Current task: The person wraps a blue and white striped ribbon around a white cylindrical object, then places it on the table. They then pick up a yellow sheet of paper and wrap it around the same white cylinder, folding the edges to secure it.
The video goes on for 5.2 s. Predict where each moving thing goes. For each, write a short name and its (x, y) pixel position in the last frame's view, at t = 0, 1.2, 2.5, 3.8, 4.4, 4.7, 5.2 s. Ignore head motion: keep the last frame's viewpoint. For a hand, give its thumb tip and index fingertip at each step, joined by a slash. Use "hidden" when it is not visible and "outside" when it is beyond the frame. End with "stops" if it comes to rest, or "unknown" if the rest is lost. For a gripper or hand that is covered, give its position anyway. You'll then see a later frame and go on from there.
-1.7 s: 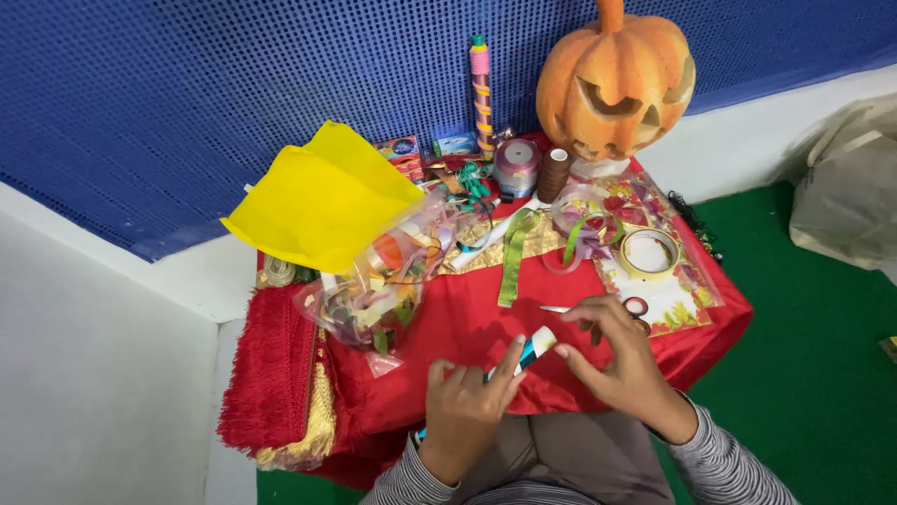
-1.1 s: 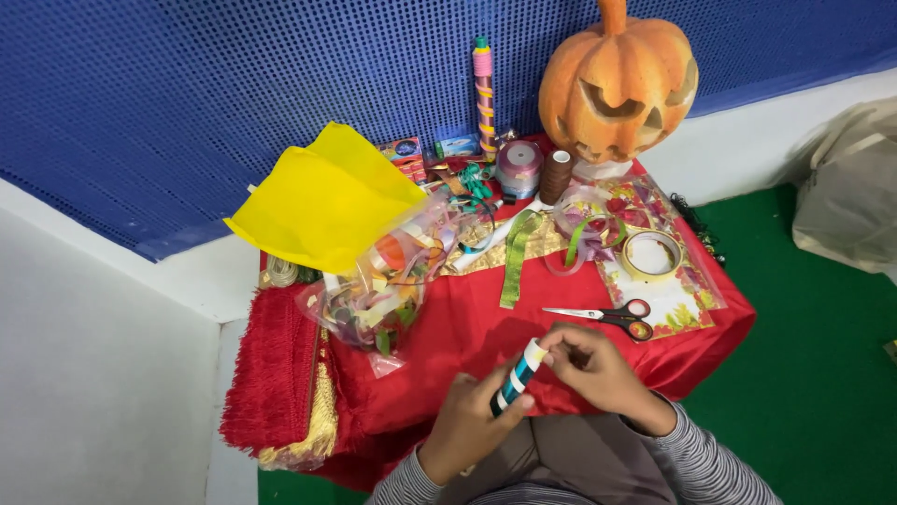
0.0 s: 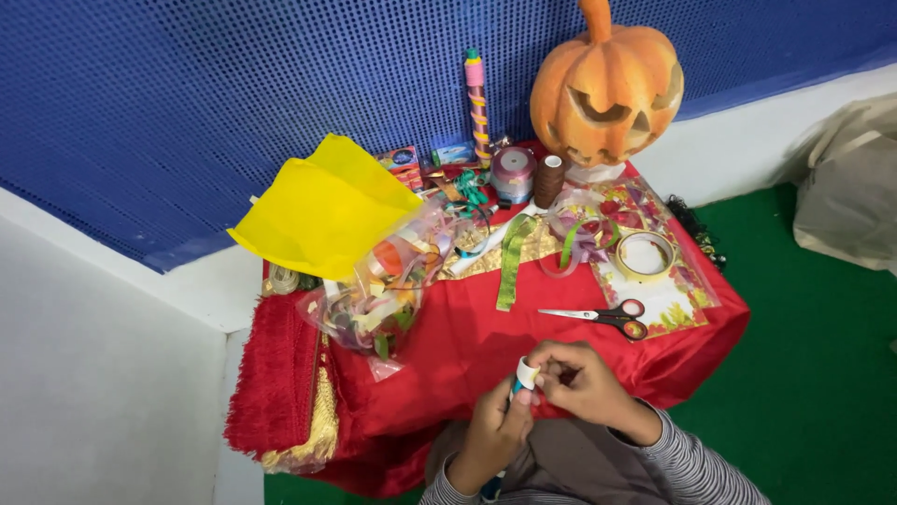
teal tube with white spiral ribbon: (510, 425) (518, 418) (520, 381) (513, 409) (516, 374) (519, 374) (497, 406)
left hand: (527, 390)/(537, 399) (528, 373)/(545, 383) (533, 374)/(531, 397) (519, 357)/(530, 392) (529, 365)/(524, 378) (529, 370)/(524, 378) (493, 345)/(515, 383)
right hand: (541, 376)/(529, 375) (542, 360)/(531, 364) (534, 363)/(545, 377) (533, 350)/(527, 368) (537, 359)/(539, 367) (523, 346)/(541, 368) (573, 320)/(554, 320)

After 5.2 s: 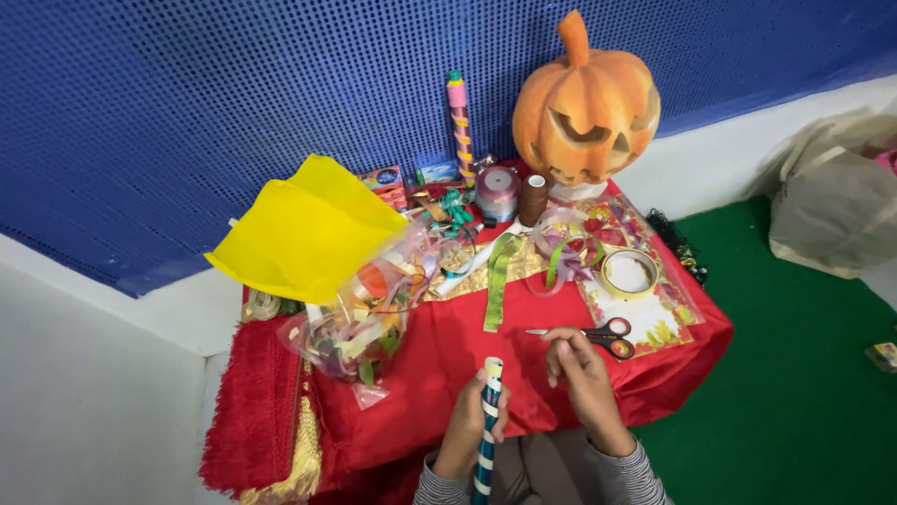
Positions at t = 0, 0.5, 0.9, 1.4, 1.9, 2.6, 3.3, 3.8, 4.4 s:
teal tube with white spiral ribbon: (488, 432) (490, 428) (486, 424) (486, 418) (487, 418) (474, 420) (479, 408) stops
left hand: (482, 369)/(506, 407) (485, 362)/(505, 406) (478, 356)/(500, 399) (482, 353)/(505, 388) (479, 354)/(511, 378) (451, 352)/(486, 369) (443, 346)/(479, 339) (448, 339)/(487, 357) (442, 337)/(481, 353)
right hand: (562, 341)/(543, 341) (550, 346)/(536, 349) (535, 352)/(526, 357) (577, 362)/(597, 338) (561, 359)/(603, 325) (537, 374)/(531, 359) (489, 446)/(493, 439) stops

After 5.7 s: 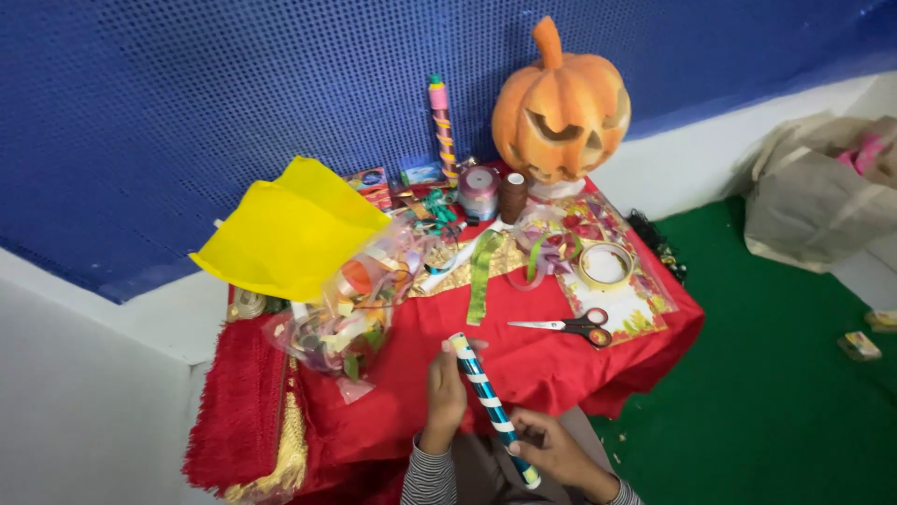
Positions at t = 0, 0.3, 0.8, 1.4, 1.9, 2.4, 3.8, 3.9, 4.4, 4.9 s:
teal tube with white spiral ribbon: (493, 407) (492, 406) (485, 405) (481, 404) (484, 406) (484, 408) (482, 407) (483, 407) (483, 409) (475, 343)
left hand: (443, 342)/(484, 347) (437, 348)/(483, 346) (445, 346)/(478, 348) (438, 346)/(475, 341) (443, 346)/(479, 343) (439, 347)/(479, 347) (446, 356)/(486, 366) (447, 357)/(485, 367) (444, 354)/(482, 369) (463, 332)/(476, 319)
right hand: (505, 441)/(510, 441) (506, 437)/(509, 436) (501, 435)/(501, 433) (497, 438)/(502, 435) (499, 440)/(501, 437) (498, 443)/(502, 439) (498, 445)/(517, 443) (497, 446)/(517, 443) (498, 445)/(514, 444) (493, 372)/(486, 367)

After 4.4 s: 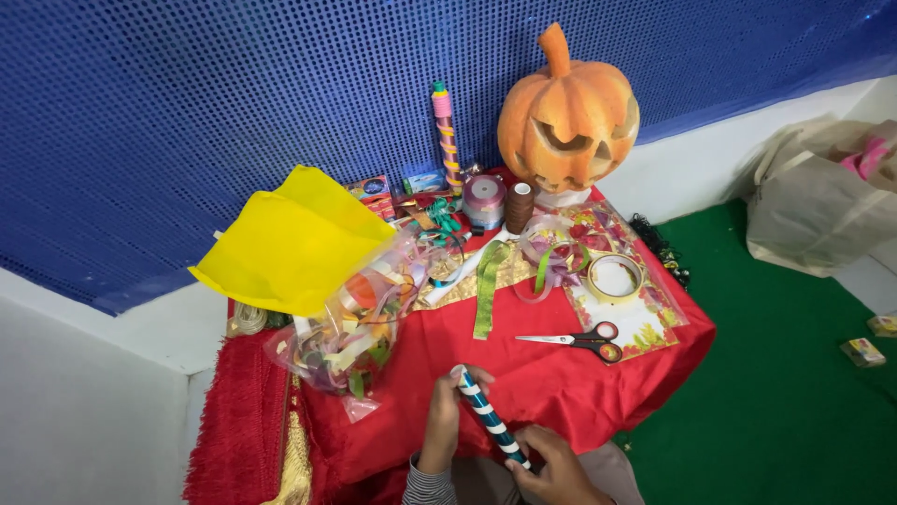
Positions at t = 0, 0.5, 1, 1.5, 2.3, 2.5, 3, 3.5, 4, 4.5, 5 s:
teal tube with white spiral ribbon: (492, 422) (483, 355) (469, 348) (455, 345) (459, 346) (460, 346) (461, 345) (459, 348) (471, 336) (475, 341) (483, 346)
left hand: (452, 367)/(491, 382) (471, 344)/(483, 330) (458, 333)/(466, 328) (442, 331)/(444, 342) (445, 333)/(447, 339) (446, 333)/(448, 340) (447, 331)/(449, 339) (446, 332)/(448, 337) (462, 336)/(457, 333) (478, 336)/(463, 319) (483, 342)/(458, 316)
right hand: (506, 458)/(523, 457) (501, 384)/(494, 379) (522, 390)/(525, 361) (500, 387)/(506, 366) (513, 380)/(524, 356) (514, 382)/(524, 367) (507, 385)/(520, 362) (501, 391)/(514, 375) (490, 393)/(517, 398) (484, 383)/(505, 389) (481, 246)/(477, 245)

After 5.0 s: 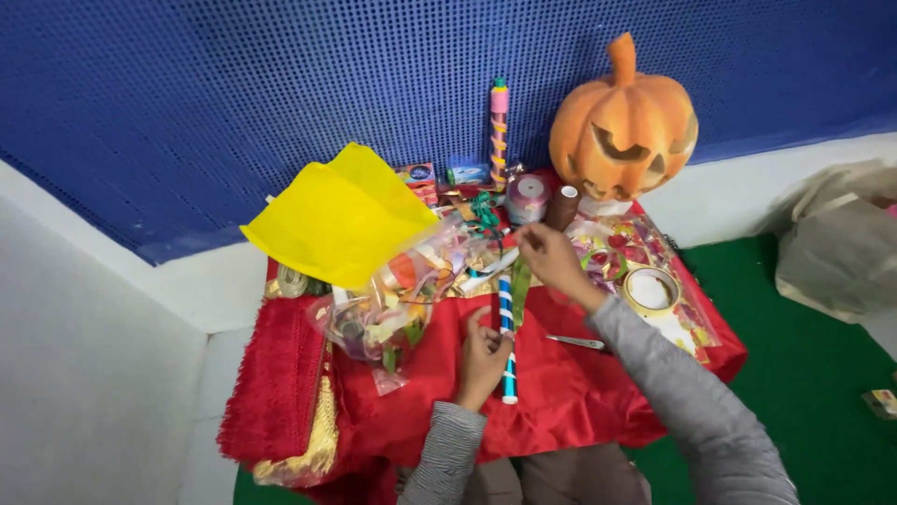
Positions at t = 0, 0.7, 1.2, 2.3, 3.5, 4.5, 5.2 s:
loose white ribbon strip: (505, 262) (511, 256) (516, 251) (525, 194) (512, 208) (502, 222) (502, 222)
left hand: (507, 337)/(485, 309) (519, 339)/(499, 310) (518, 338)/(499, 308) (513, 334)/(500, 307) (518, 337)/(505, 309) stops
right hand: (519, 243)/(514, 241) (488, 232)/(480, 234) (496, 211)/(490, 211) (562, 196)/(548, 191) (506, 217)/(491, 197) (446, 272)/(438, 284) (466, 267)/(452, 269)

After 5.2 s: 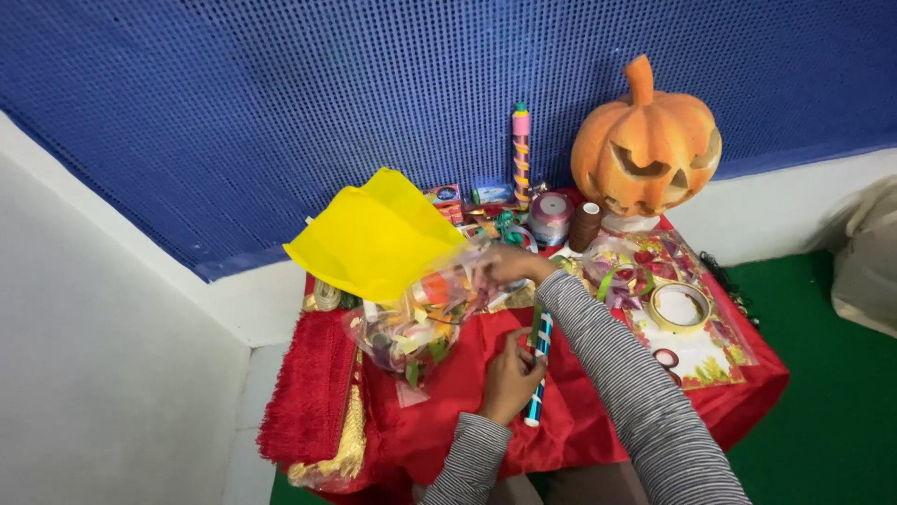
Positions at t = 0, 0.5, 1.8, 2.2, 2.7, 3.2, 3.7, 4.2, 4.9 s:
teal tube with white spiral ribbon: (538, 365) (539, 362) (518, 372) (527, 397) (533, 393) (530, 398) (525, 397) (548, 411) (545, 411)
left hand: (543, 359)/(530, 329) (544, 359)/(527, 329) (508, 370)/(513, 344) (512, 396)/(521, 370) (528, 405)/(525, 375) (532, 409)/(519, 374) (519, 405)/(517, 376) (536, 417)/(545, 395) (545, 431)/(539, 402)
right hand: (490, 287)/(476, 289) (487, 297)/(477, 301) (560, 276)/(548, 277) (553, 338)/(547, 324) (557, 354)/(551, 339) (552, 350)/(542, 344) (542, 348)/(540, 344) (564, 333)/(558, 334) (589, 301)/(588, 308)

